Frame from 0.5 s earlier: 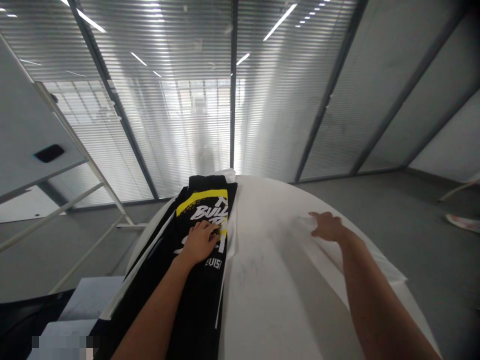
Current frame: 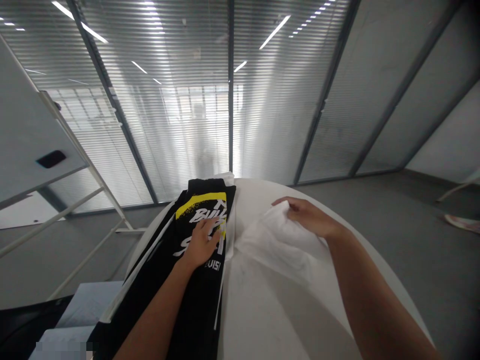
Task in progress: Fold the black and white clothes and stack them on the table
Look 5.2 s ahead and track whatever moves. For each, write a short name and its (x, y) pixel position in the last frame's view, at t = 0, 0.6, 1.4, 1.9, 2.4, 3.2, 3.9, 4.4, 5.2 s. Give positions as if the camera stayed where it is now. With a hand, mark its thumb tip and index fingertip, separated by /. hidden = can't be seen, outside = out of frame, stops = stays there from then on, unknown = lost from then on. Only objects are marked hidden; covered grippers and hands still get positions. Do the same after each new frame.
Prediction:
white T-shirt: (283, 245) (237, 248) (231, 254) (243, 237) (243, 253) (226, 255) (163, 252) (177, 290) (187, 276)
left hand: (219, 232)/(220, 219) (226, 223)/(220, 216) (222, 225)/(218, 213) (213, 224)/(213, 215) (221, 222)/(220, 214) (220, 221)/(217, 213) (110, 265)/(111, 244) (138, 294)/(142, 282) (194, 224)/(194, 223)
right hand: (286, 216)/(273, 207) (245, 215)/(245, 198) (237, 233)/(231, 209) (266, 200)/(257, 199) unknown

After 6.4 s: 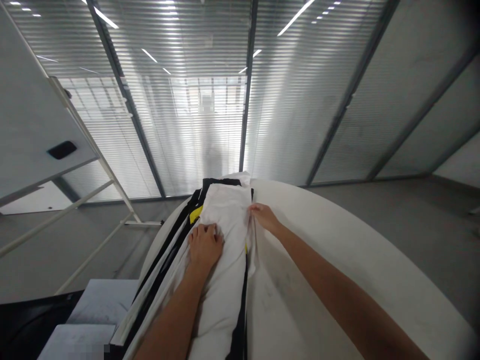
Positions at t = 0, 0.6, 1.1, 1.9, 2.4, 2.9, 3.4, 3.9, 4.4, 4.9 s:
white T-shirt: (219, 272) (234, 325) stops
left hand: (216, 237)/(215, 226) (224, 241)/(221, 231) (327, 318)/(324, 287) unknown
right hand: (253, 213)/(248, 211) (321, 268)/(310, 264) (347, 302)/(333, 266) (338, 308)/(327, 273) unknown

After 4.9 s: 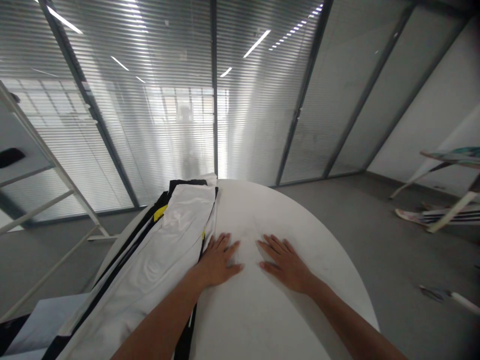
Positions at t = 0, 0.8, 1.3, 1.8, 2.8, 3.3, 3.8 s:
white T-shirt: (157, 265) (157, 265) (157, 265) (159, 272) (162, 287) (191, 282) (235, 295)
right hand: (264, 265)/(258, 242) (264, 265)/(258, 243) (264, 264)/(258, 243) (268, 262)/(261, 246) (274, 255)/(266, 255) (256, 290)/(251, 260) (307, 279)/(291, 277)

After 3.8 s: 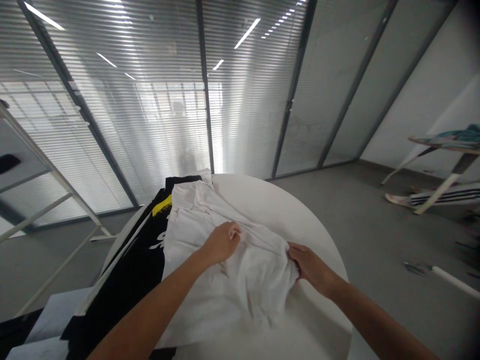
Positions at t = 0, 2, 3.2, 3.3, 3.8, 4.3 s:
white T-shirt: (225, 270) (236, 246) (233, 249) stops
left hand: (236, 235)/(241, 234) (210, 208)/(208, 203) (206, 211)/(208, 207) (204, 210)/(205, 206) (204, 210)/(206, 206) (184, 205)/(183, 202)
right hand: (286, 253)/(274, 253) (278, 189)/(281, 188) (274, 198)/(277, 193) (280, 197)/(284, 194) (255, 199)/(253, 195) (242, 200)/(243, 193)

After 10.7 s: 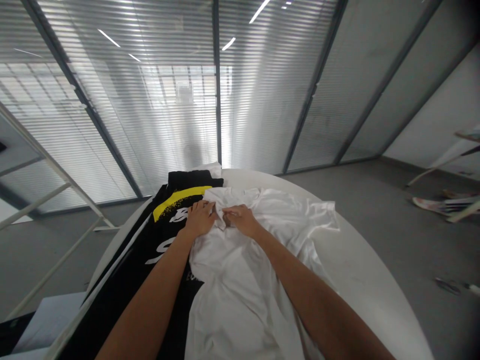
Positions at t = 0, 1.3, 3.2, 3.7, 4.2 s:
white T-shirt: (241, 263) (242, 263) hidden (251, 264) (250, 264)

